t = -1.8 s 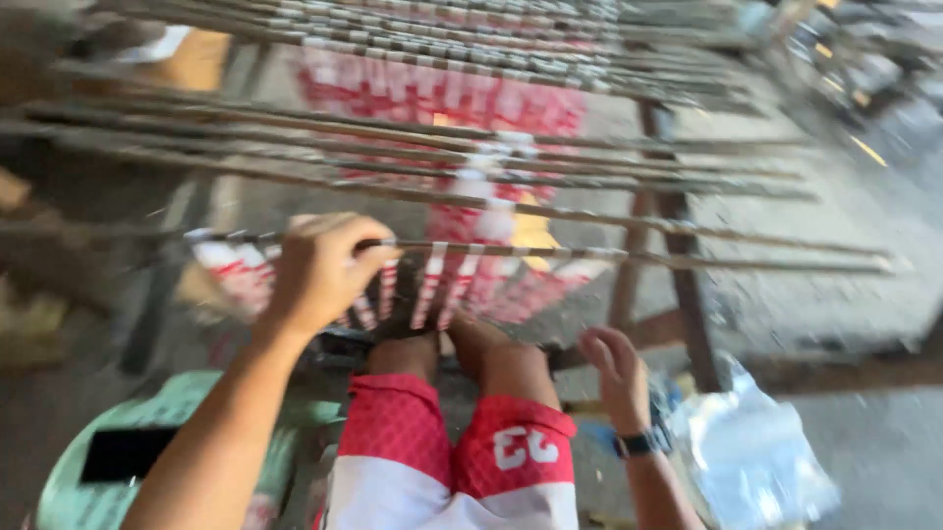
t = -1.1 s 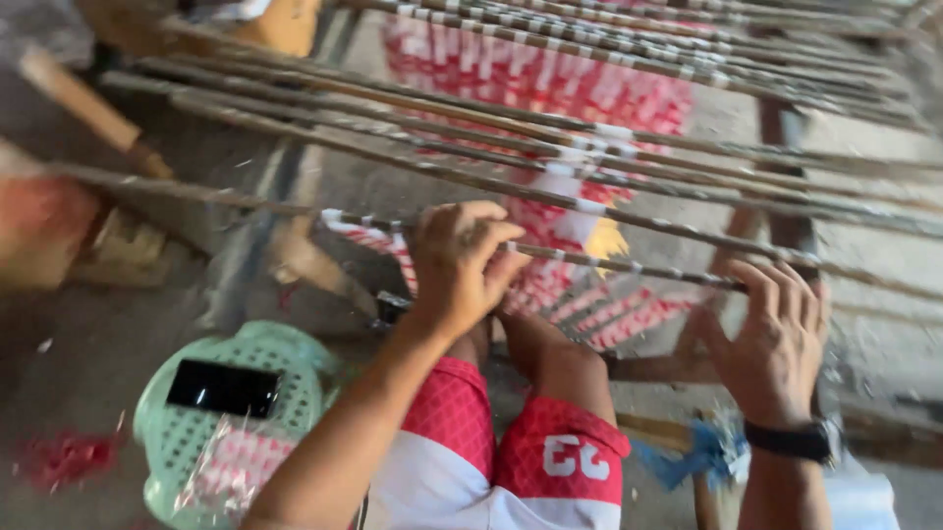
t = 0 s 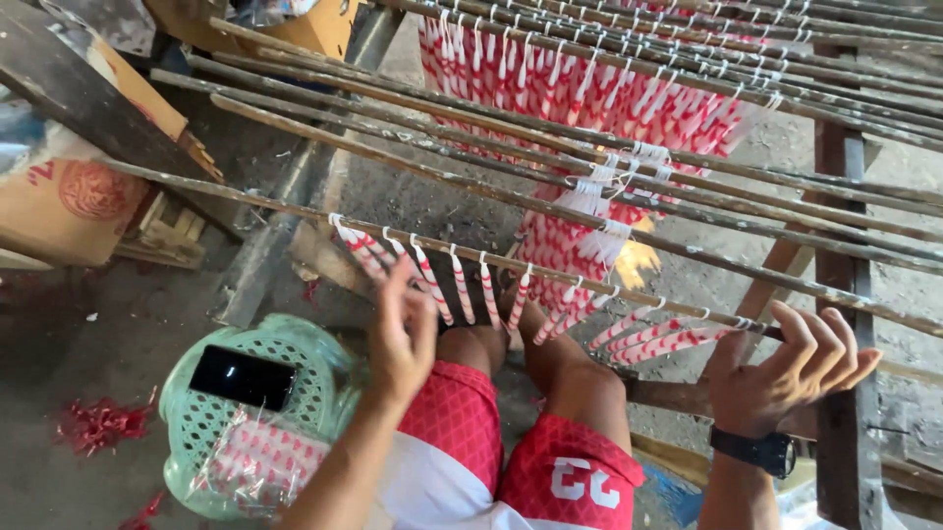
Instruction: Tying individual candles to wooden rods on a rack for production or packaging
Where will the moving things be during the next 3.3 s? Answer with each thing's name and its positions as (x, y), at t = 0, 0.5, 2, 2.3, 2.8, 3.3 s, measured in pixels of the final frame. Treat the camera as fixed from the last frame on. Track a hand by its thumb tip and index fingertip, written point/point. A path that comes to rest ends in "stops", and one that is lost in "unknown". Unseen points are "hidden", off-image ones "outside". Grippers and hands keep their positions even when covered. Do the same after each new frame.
long wooden rod: (494, 261) (503, 262) (532, 269) stops
bunch of red-and-white striped candles: (479, 291) (495, 287) (556, 305) stops
left hand: (421, 298)/(402, 259) (426, 278)/(391, 232) (541, 340)/(527, 280) (595, 380)/(600, 318) (630, 393)/(629, 306) (617, 388)/(616, 301)

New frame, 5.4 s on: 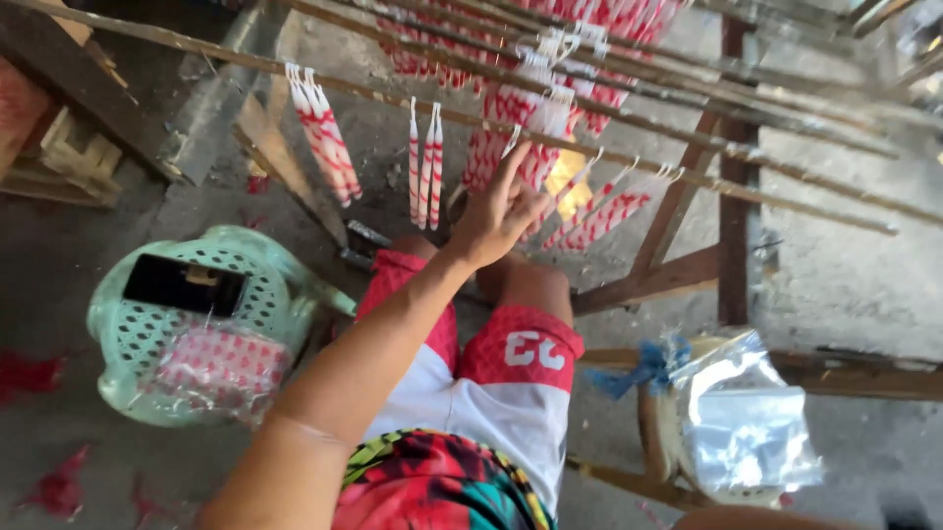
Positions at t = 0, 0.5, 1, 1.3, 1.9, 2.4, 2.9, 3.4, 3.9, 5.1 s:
long wooden rod: (479, 124) (483, 128) (490, 127) (497, 122) (497, 122) (497, 122) (493, 118) (488, 122) (504, 121) (504, 121)
bunch of red-and-white striped candles: (471, 177) (425, 170) (443, 180) (443, 180) (459, 169) (499, 191) (512, 174) (514, 196) (499, 189) (499, 189)
left hand: (546, 208)/(528, 143) (490, 185)/(455, 126) (373, 152)/(348, 118) (299, 107)/(268, 88) (419, 122)/(405, 119) (489, 149)/(486, 127) (528, 184)/(527, 128) (502, 217)/(496, 164) (362, 312)/(359, 292) (137, 279)/(141, 284)
right hand: (874, 205)/(875, 176) (639, 207)/(670, 171) (639, 212)/(675, 169) (668, 210)/(699, 167) (565, 188)/(575, 176) (531, 182)/(544, 148) (613, 142)/(614, 154) (646, 136)/(647, 121) (608, 177)/(610, 190) unknown

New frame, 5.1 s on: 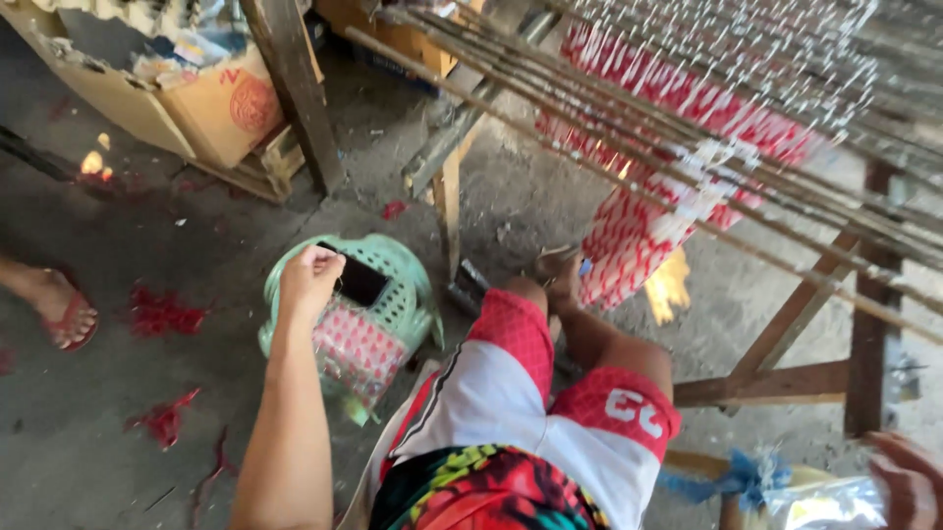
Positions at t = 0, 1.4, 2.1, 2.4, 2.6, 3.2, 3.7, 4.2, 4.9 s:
short white string: hidden (561, 388) (591, 401) (603, 421) (612, 425) (614, 444) (618, 469) (618, 454) (590, 437)
left hand: (343, 259)/(341, 264) (559, 310)/(549, 328) (590, 392)/(603, 373) (600, 423)/(593, 414) (607, 428)/(599, 423) (609, 441)/(604, 437) (616, 460)/(608, 459) (609, 444)/(624, 441) (594, 408)/(589, 412)

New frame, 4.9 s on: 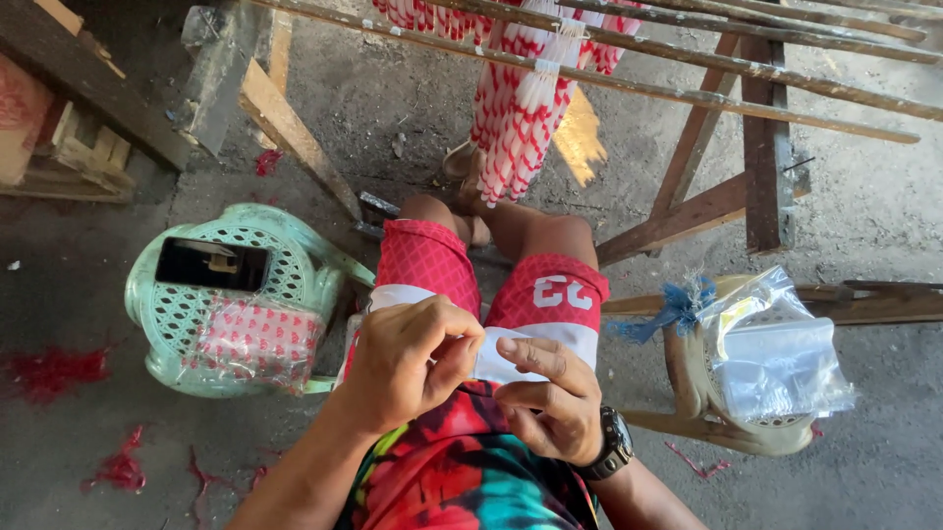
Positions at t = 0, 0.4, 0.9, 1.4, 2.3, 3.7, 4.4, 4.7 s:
short white string: (486, 361) (491, 336) (513, 357) (529, 361) (517, 338) (554, 339) hidden hidden
left hand: (474, 334)/(470, 340) (476, 314)/(485, 321) (482, 340)/(497, 329) (481, 330)/(492, 307) (495, 321)/(507, 313) (521, 345)/(515, 347) (496, 238)/(486, 236) (534, 253)/(526, 250)
right hand: (512, 401)/(504, 396) (515, 385)/(500, 361) (527, 388)/(506, 366) (530, 408)/(506, 386) (492, 368)/(510, 301) (542, 343)/(540, 346) (504, 314)/(535, 249) (521, 310)/(545, 260)

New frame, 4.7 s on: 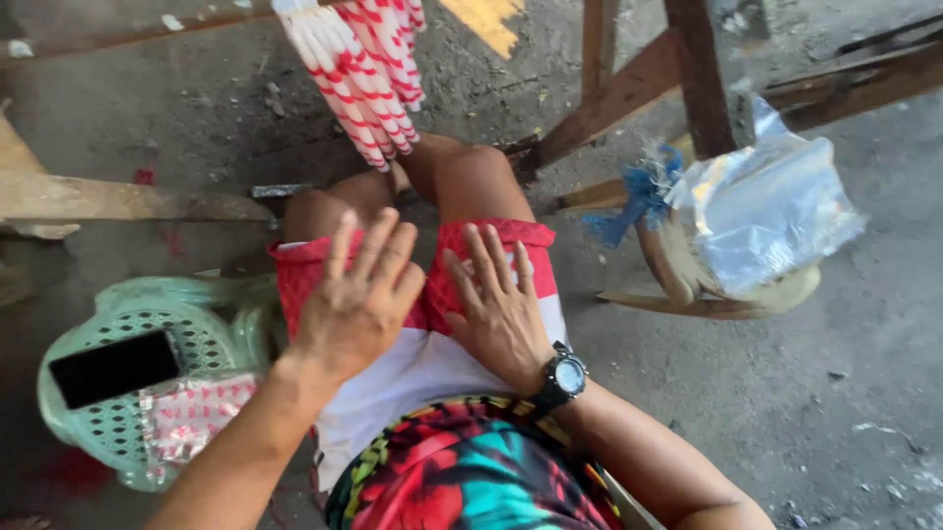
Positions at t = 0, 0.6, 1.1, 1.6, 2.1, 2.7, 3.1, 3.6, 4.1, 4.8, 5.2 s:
left hand: (414, 276)/(405, 273) (441, 251)/(429, 242) (448, 280)/(468, 219) (437, 284)/(460, 227) (425, 293)/(429, 269) (412, 323)/(463, 284) (399, 315)/(461, 329) (405, 324)/(464, 359) (451, 333)/(469, 370) (419, 365)/(460, 386) (390, 332)/(453, 371)
right hand: (445, 316)/(446, 253) (438, 312)/(438, 251) (435, 294)/(429, 236) (432, 293)/(426, 244) (552, 181)/(452, 165) (470, 276)/(461, 270) (464, 324)/(478, 302) (456, 356)/(471, 327) (444, 360)/(459, 334) (432, 369)/(454, 338) (435, 362)/(444, 328)

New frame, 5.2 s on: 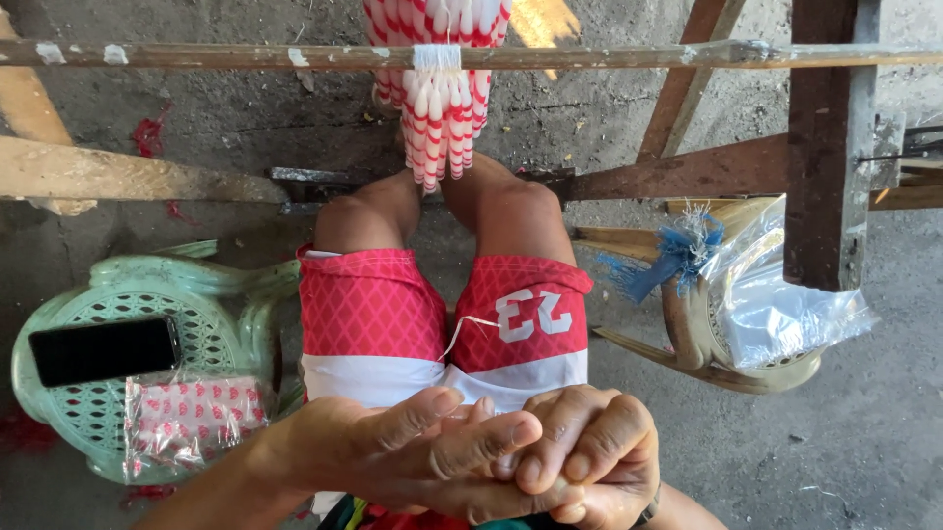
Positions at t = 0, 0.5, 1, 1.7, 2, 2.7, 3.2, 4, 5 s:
left hand: (479, 421)/(561, 495) (484, 423)/(559, 500) (486, 415)/(557, 481) (482, 419)/(560, 467) (511, 419)/(561, 426) (507, 450)/(561, 449) (477, 458)/(551, 455) (474, 449)/(549, 488) (483, 441)/(548, 491)
right hand: (569, 508)/(582, 471) (561, 512)/(569, 489) (557, 510)/(570, 487) (546, 487)/(553, 472) (565, 472)/(546, 457) (577, 448)/(556, 439) (570, 445)/(545, 448) (559, 479)/(539, 480) (555, 476)/(537, 492)

